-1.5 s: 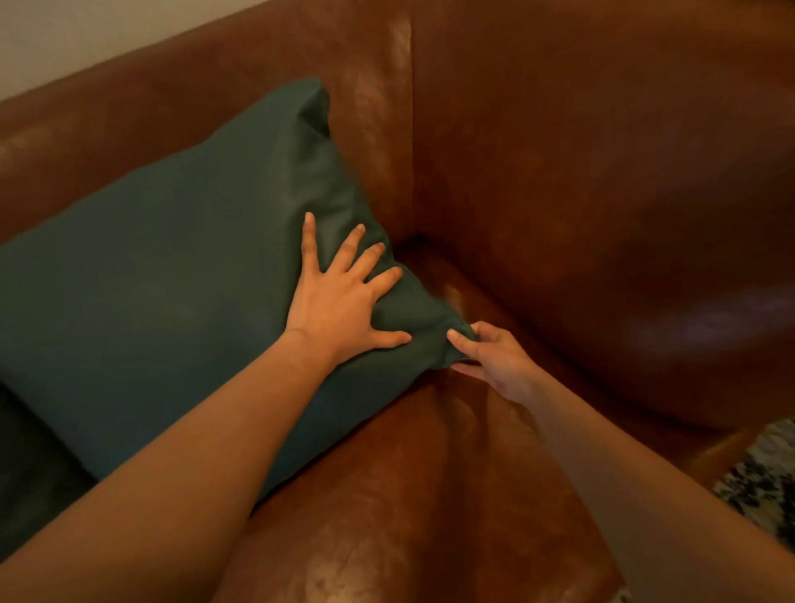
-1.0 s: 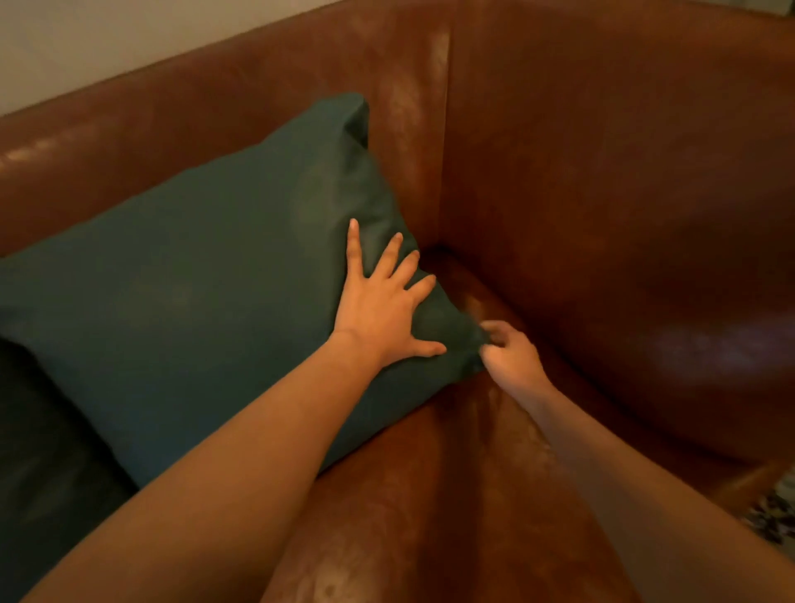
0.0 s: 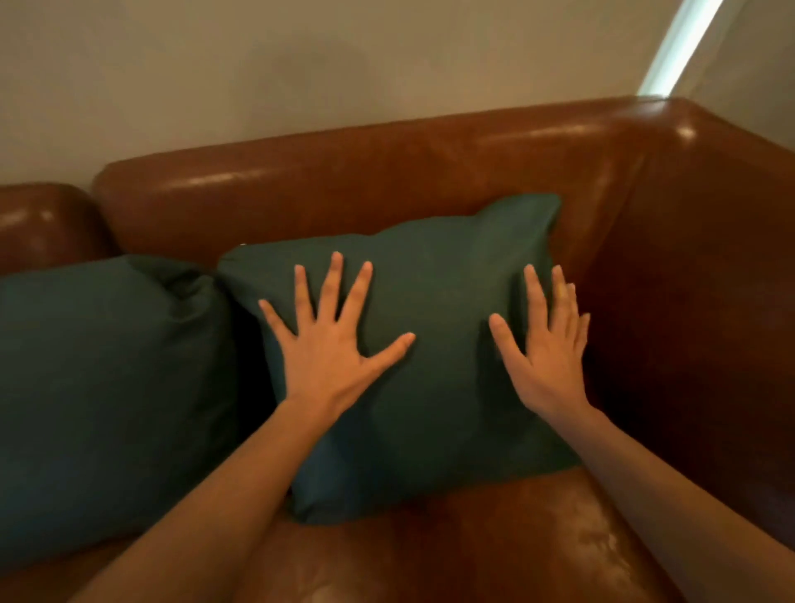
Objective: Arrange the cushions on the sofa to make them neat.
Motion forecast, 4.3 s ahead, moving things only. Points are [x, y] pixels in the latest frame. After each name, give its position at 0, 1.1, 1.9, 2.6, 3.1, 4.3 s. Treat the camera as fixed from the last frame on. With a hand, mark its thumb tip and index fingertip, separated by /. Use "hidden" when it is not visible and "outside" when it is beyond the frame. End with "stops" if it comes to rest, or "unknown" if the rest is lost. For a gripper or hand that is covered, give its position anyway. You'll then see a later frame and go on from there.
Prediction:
dark green cushion: [106, 398] outside outside outside outside outside
left hand: [409, 335]/[365, 262] [83, 352]/[35, 262] [111, 311]/[100, 255] [138, 277]/[148, 265] [134, 281]/[144, 261] [90, 278]/[104, 262]
right hand: [493, 316]/[530, 264] [175, 276]/[179, 279] [207, 261]/[196, 263] [180, 268]/[184, 270] [194, 295]/[164, 292] [163, 238]/[181, 225]

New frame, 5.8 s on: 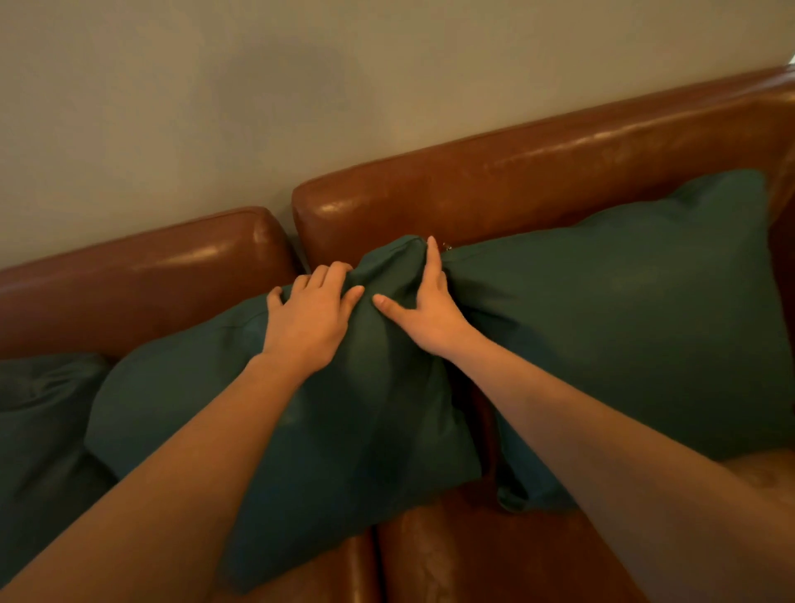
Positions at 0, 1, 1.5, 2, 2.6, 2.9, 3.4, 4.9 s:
dark green cushion: [292, 416] [290, 386] [303, 372] [288, 380] [278, 385] [277, 391] [276, 386] [253, 446]
left hand: [359, 284]/[351, 268] [488, 465]/[474, 418] [448, 497]/[481, 445] [433, 496]/[465, 446] [403, 502]/[433, 445] [432, 491]/[465, 439] [396, 489]/[427, 437] [168, 432]/[130, 382]
right hand: [372, 295]/[429, 233] [480, 475]/[471, 458] [457, 470]/[456, 454] [448, 466]/[455, 446] [463, 485]/[463, 475] [458, 476]/[460, 460] [465, 499]/[473, 473] [261, 403]/[276, 338]

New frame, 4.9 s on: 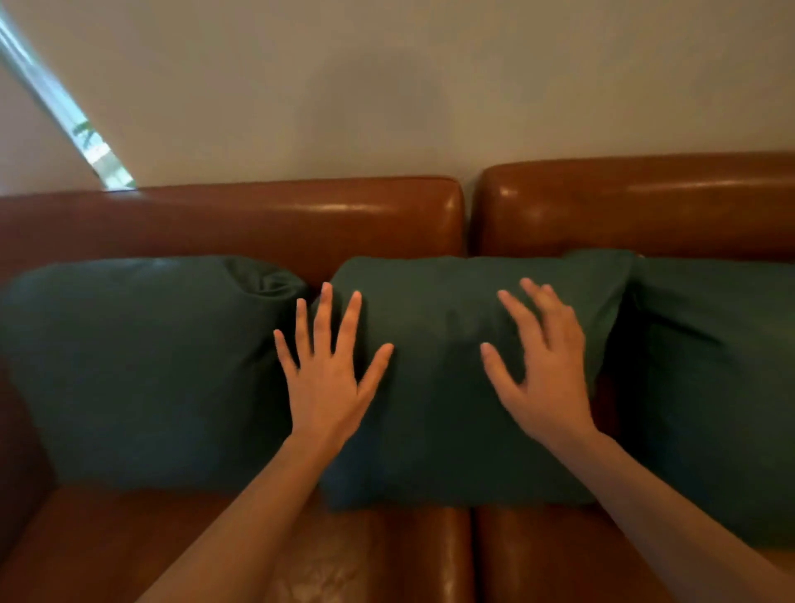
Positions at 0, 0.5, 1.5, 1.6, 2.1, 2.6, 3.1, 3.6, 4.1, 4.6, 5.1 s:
dark green cushion: [466, 379] [452, 381] [426, 369] [426, 371] [430, 369] [433, 369] [448, 364] [452, 373] [443, 361] [446, 366] [446, 371]
left hand: [387, 346]/[355, 297] [309, 289]/[318, 286] [292, 252]/[291, 262] [294, 256]/[295, 254] [299, 245]/[298, 251] [299, 252]/[294, 236] [311, 455]/[304, 433] [327, 504]/[333, 486] [345, 480]/[340, 463] [322, 509]/[326, 501] [312, 510]/[314, 502]
right hand: [488, 342]/[504, 291] [325, 349]/[341, 265] [330, 353]/[349, 268] [328, 355]/[346, 271] [327, 359]/[343, 273] [330, 354]/[347, 270] [344, 364]/[359, 274] [327, 504]/[302, 438] [353, 500]/[325, 441] [359, 488]/[328, 434] [359, 492]/[323, 438]

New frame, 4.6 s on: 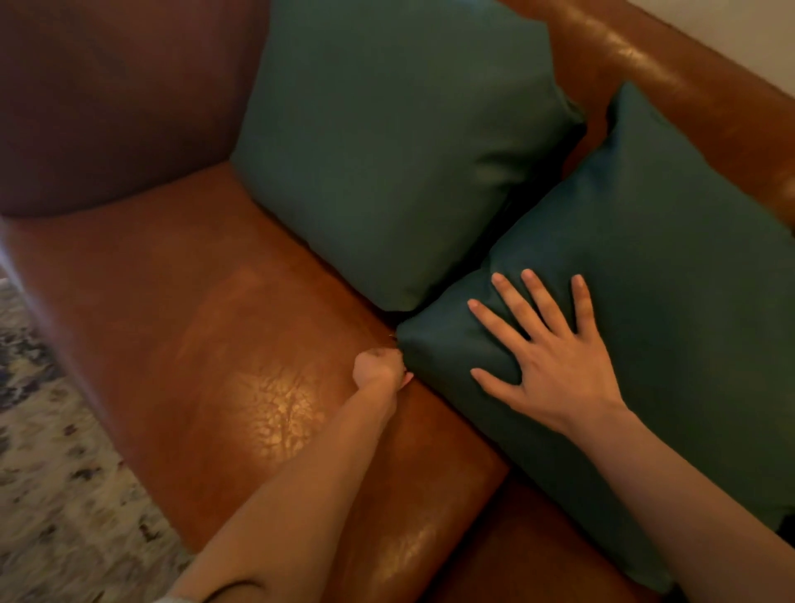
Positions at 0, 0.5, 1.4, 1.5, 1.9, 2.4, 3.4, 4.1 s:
dark green cushion: [634, 342] [628, 347] [630, 363] [632, 365] [641, 359] stops
dark green cushion: [397, 137] [397, 137] [397, 137] [397, 137] [397, 137] [370, 146] [374, 149] [383, 141]
left hand: [395, 357]/[400, 353] [386, 349]/[396, 345] [384, 352]/[395, 341] [381, 351]/[391, 342] [445, 193]/[435, 192] [534, 52]/[534, 15] [497, 78]/[522, 25] [502, 81]/[523, 29]
right hand: [476, 366]/[480, 299] [473, 370]/[476, 298] [472, 375]/[474, 307] [469, 373]/[473, 308] [500, 281]/[506, 252] [578, 66]/[572, 66] [569, 52]/[563, 60] [572, 54]/[577, 58]

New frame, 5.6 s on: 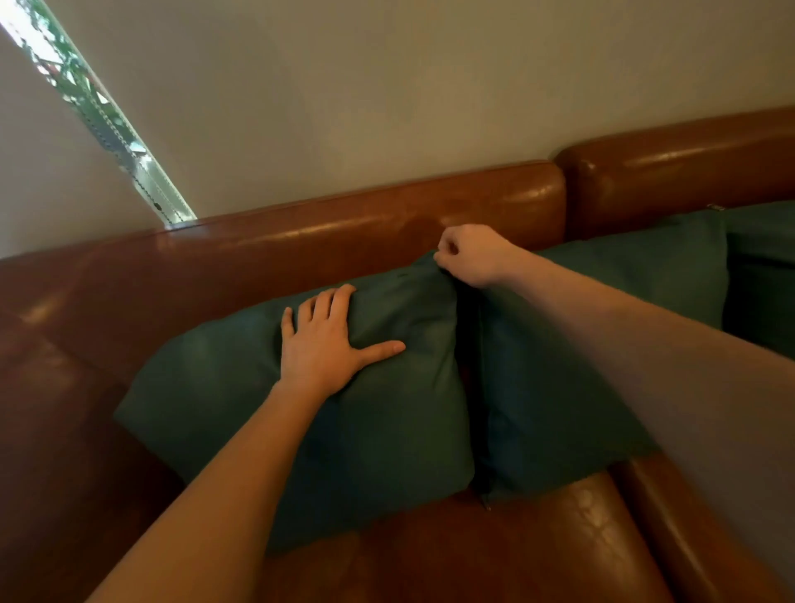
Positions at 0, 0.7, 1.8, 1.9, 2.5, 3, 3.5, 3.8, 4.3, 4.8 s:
dark green cushion: [323, 404] [321, 402] [323, 403] [323, 404] [329, 401] [351, 401] [344, 406] [336, 408] [325, 402] [308, 400]
left hand: [400, 340]/[352, 282] [389, 334]/[341, 279] [397, 329]/[351, 273] [396, 329]/[350, 273] [407, 333]/[359, 275] [369, 314]/[328, 273] [118, 363]/[141, 378] [164, 377]/[174, 366] [181, 379]/[193, 369] [124, 344]/[126, 341]
right hand: [436, 252]/[445, 266] [406, 241]/[419, 247] [427, 263]/[429, 244] [426, 258]/[428, 246] [430, 266]/[440, 250] [439, 233]/[439, 226] [224, 386]/[218, 333] [161, 416]/[174, 333] [167, 411]/[176, 329] [173, 405]/[183, 324]

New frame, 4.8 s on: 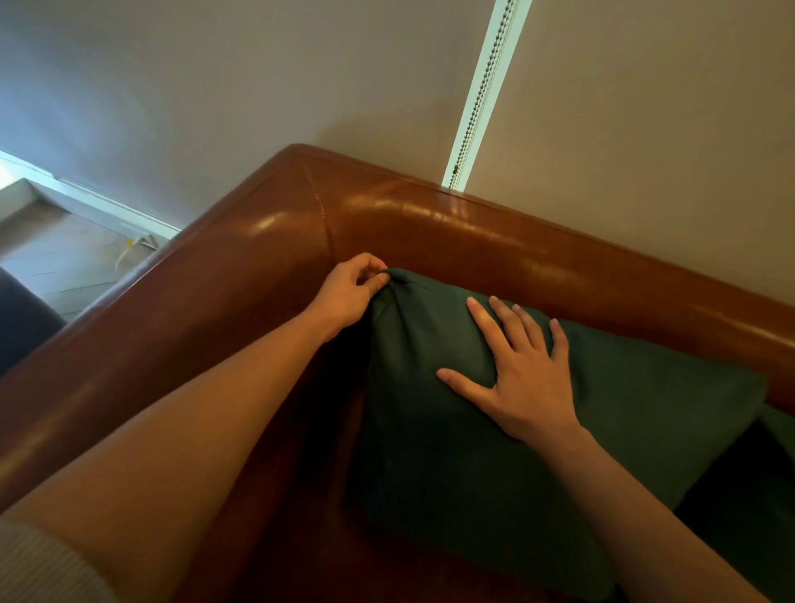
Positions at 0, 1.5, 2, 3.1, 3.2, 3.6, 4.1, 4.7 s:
dark green cushion: [540, 435] [548, 440] [529, 438] [510, 413] [510, 413] [514, 417] [523, 420] [532, 425]
left hand: [387, 275]/[391, 274] [383, 267]/[393, 275] [325, 517]/[333, 511] [368, 477]/[373, 469] [370, 481]/[372, 477] [342, 501]/[350, 493] [344, 492]/[347, 469] [345, 503]/[335, 466]
right hand: [444, 368]/[471, 296] [447, 366]/[470, 294] [380, 506]/[378, 438] [398, 513]/[386, 447] [397, 512]/[384, 448] [400, 505]/[388, 441] [390, 513]/[375, 453] [392, 517]/[381, 454]

